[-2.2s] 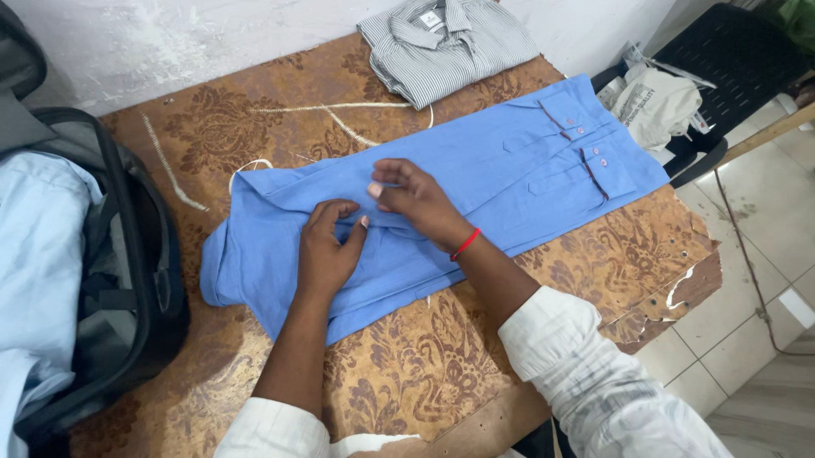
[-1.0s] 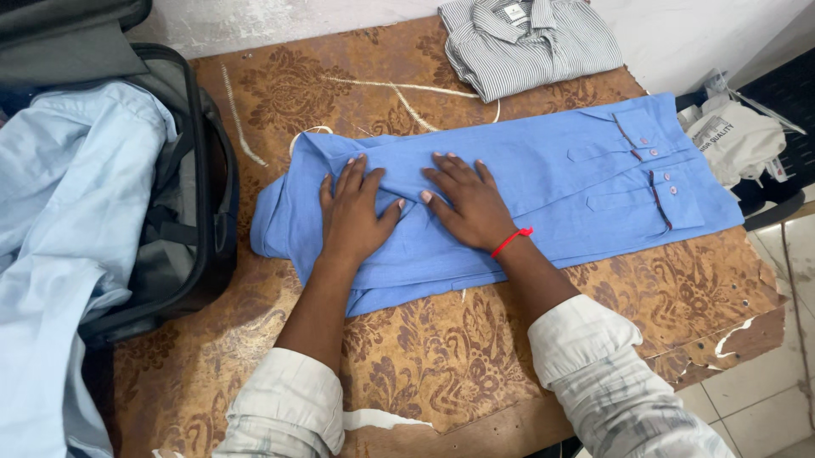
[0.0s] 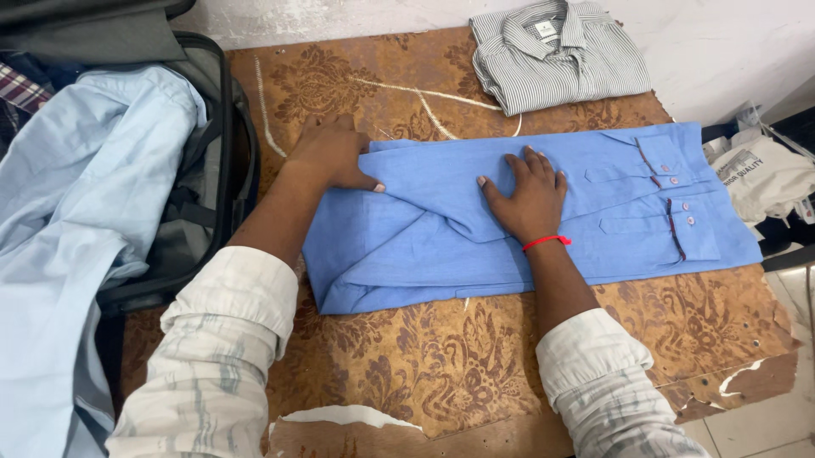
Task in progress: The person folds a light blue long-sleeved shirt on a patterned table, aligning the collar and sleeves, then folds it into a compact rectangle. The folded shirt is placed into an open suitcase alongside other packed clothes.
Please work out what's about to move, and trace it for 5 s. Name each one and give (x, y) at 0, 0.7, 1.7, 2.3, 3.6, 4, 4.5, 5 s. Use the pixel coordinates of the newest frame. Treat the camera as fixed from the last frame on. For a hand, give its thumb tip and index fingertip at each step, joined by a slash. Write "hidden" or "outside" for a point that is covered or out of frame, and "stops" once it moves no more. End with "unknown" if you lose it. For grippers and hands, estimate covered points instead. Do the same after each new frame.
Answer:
left hand: (378, 195)/(362, 153) (366, 162)/(340, 149) (406, 183)/(374, 150) (452, 172)/(449, 160) (379, 141)/(378, 127) (327, 128)/(348, 127) (309, 134)/(344, 112) (318, 127)/(368, 95)
right hand: (482, 183)/(508, 160) (492, 178)/(519, 158) (507, 174)/(528, 159) stops

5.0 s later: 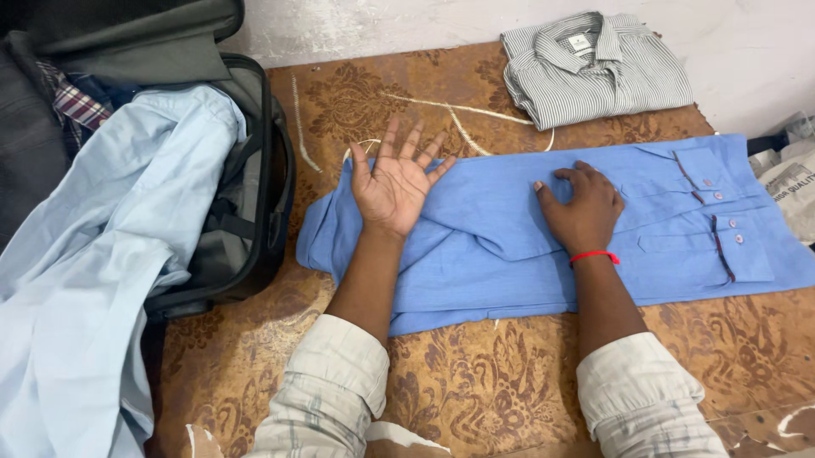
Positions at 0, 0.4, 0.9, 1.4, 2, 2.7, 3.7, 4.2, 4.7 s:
blue long-sleeved shirt: (528, 233) (530, 226) (525, 234) (523, 237) (520, 233) (518, 238) (510, 237) stops
left hand: (350, 144)/(398, 114) (386, 121)/(466, 80) (432, 133)/(442, 111) (421, 147)/(435, 160) (456, 202)/(449, 169) (445, 241)/(458, 218) (412, 147)/(429, 119) (409, 140)/(413, 122) (428, 163)/(437, 148)
right hand: (538, 188)/(558, 177) (539, 187)/(559, 175) (538, 189)/(558, 178) (538, 189)/(556, 179) (537, 187)/(556, 179) (496, 216)/(514, 165) (668, 155)/(638, 170) (695, 170)/(659, 152) (717, 176)/(698, 155)

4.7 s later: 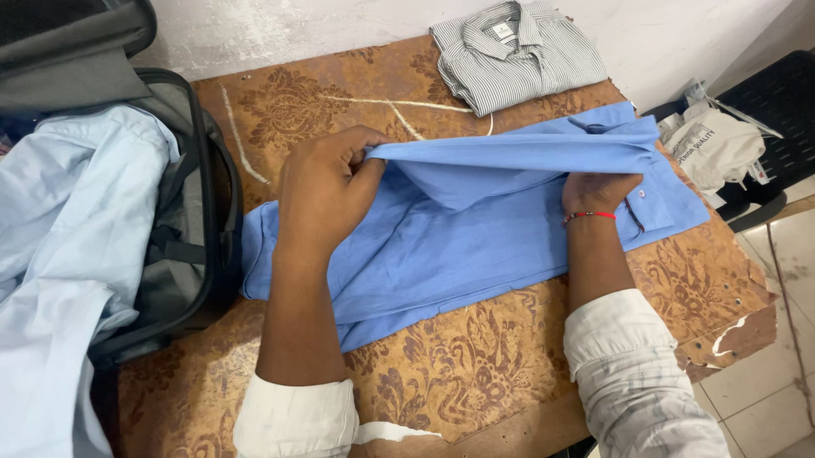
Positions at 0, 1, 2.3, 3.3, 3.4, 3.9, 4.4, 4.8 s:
blue long-sleeved shirt: (465, 223) (459, 207) (483, 264) (476, 239) (473, 231) (476, 222) stops
left hand: (379, 159)/(385, 144) (365, 163)/(313, 111) (411, 274)/(379, 237) (406, 188)/(392, 158) (400, 175)/(389, 148) (390, 151)/(380, 153) (418, 215)/(389, 191) (403, 207)/(396, 197)
right hand: (637, 143)/(620, 126) (540, 146)/(570, 125) (577, 199)/(604, 174) (559, 158)/(580, 140) (567, 153)/(585, 148) (574, 144)/(585, 157) (565, 143)/(581, 156) (577, 185)/(578, 167)

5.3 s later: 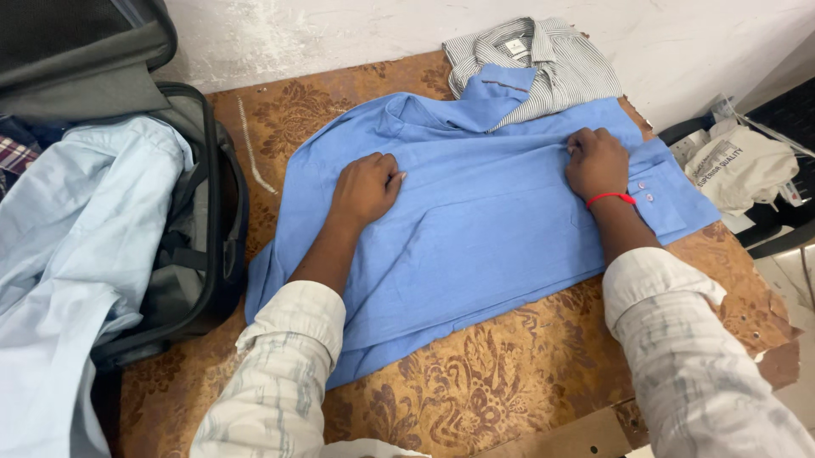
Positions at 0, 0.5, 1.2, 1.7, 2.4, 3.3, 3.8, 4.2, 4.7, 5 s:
blue long-sleeved shirt: (471, 216) (468, 197) (465, 201) (467, 198) (468, 206) (473, 202) (470, 197) (465, 198) (468, 199) (462, 205)
left hand: (403, 175)/(391, 175) (395, 138)/(378, 149) (390, 212)/(379, 169) (383, 199)/(369, 187) (383, 242)/(368, 207) (399, 303)/(391, 208) (401, 254)/(407, 244) (420, 253)/(412, 227) (419, 265)/(425, 244) (412, 255)/(422, 212)
right hand: (576, 149)/(572, 149) (575, 147)/(576, 145) (553, 183)/(566, 146) (566, 179)/(579, 182) (574, 227)/(583, 188) (589, 192)/(616, 195) (651, 189)/(638, 195) (584, 262)/(574, 230) (611, 287)/(602, 279) (630, 252)/(621, 246)

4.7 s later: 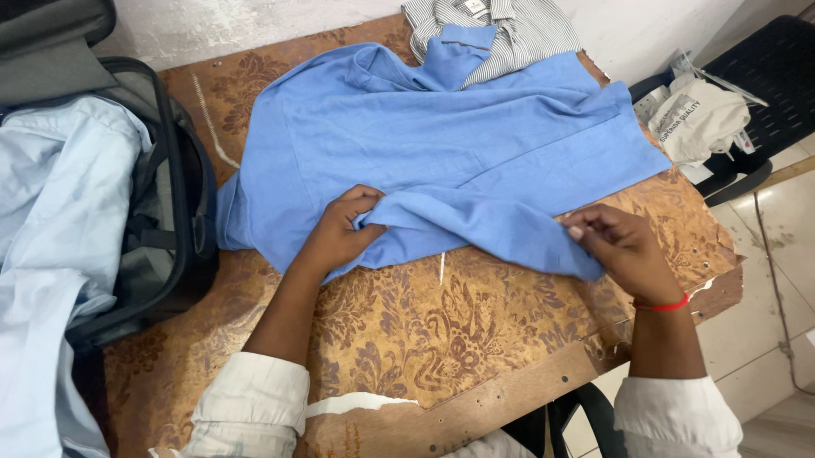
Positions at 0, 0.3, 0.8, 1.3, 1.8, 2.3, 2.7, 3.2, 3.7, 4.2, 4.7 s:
blue long-sleeved shirt: (433, 159) (425, 165) (427, 158) (424, 163) (440, 171) (449, 188) (451, 189) (451, 191) (448, 187) stops
left hand: (388, 229)/(394, 208) (380, 218)/(386, 174) (418, 234)/(424, 218) (361, 193)/(379, 194) (411, 246)/(428, 229) (417, 329)/(453, 299) (411, 340)/(453, 291) (447, 289)/(438, 221) (440, 259)/(425, 201) (435, 250)/(422, 200) (426, 238)/(414, 195)
right hand: (574, 237)/(566, 229) (590, 201)/(583, 196) (540, 184)/(529, 142) (606, 160)/(609, 153) (698, 224)/(704, 212) (603, 209)/(602, 191) (491, 232)/(497, 211) (512, 231)/(520, 215) (549, 174)/(569, 143) (519, 143)/(557, 127) (505, 156)/(523, 129)

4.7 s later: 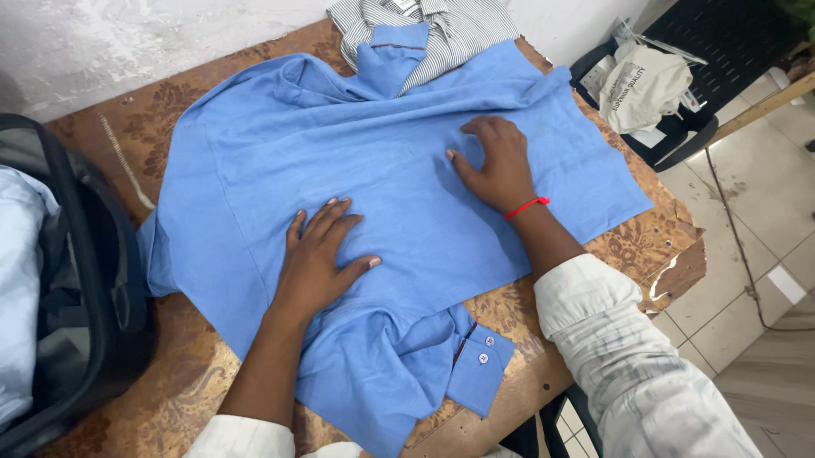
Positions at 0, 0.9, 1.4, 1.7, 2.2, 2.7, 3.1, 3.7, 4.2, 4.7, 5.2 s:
blue long-sleeved shirt: (388, 204) (379, 209) (383, 213) (393, 219) (390, 223) (408, 226) (368, 245) (432, 229) (427, 240) (408, 243) (418, 243)
left hand: (378, 263)/(359, 218) (375, 261)/(365, 246) (375, 266)/(368, 257) (350, 242)/(344, 246) (276, 238)/(224, 205) (287, 264)/(278, 224) (80, 276)/(141, 179) (332, 226)/(334, 213) (377, 287)/(373, 271) (244, 202)/(259, 170) (121, 200)/(136, 136)
right hand: (449, 161)/(463, 130) (433, 166)/(441, 140) (418, 166)/(428, 145) (384, 219)/(383, 167) (402, 206)/(426, 208) (436, 161)/(465, 108) (450, 143)/(458, 117) (377, 230)/(371, 178) (366, 216)/(352, 201) (351, 260)/(340, 158) (328, 297)/(314, 258)

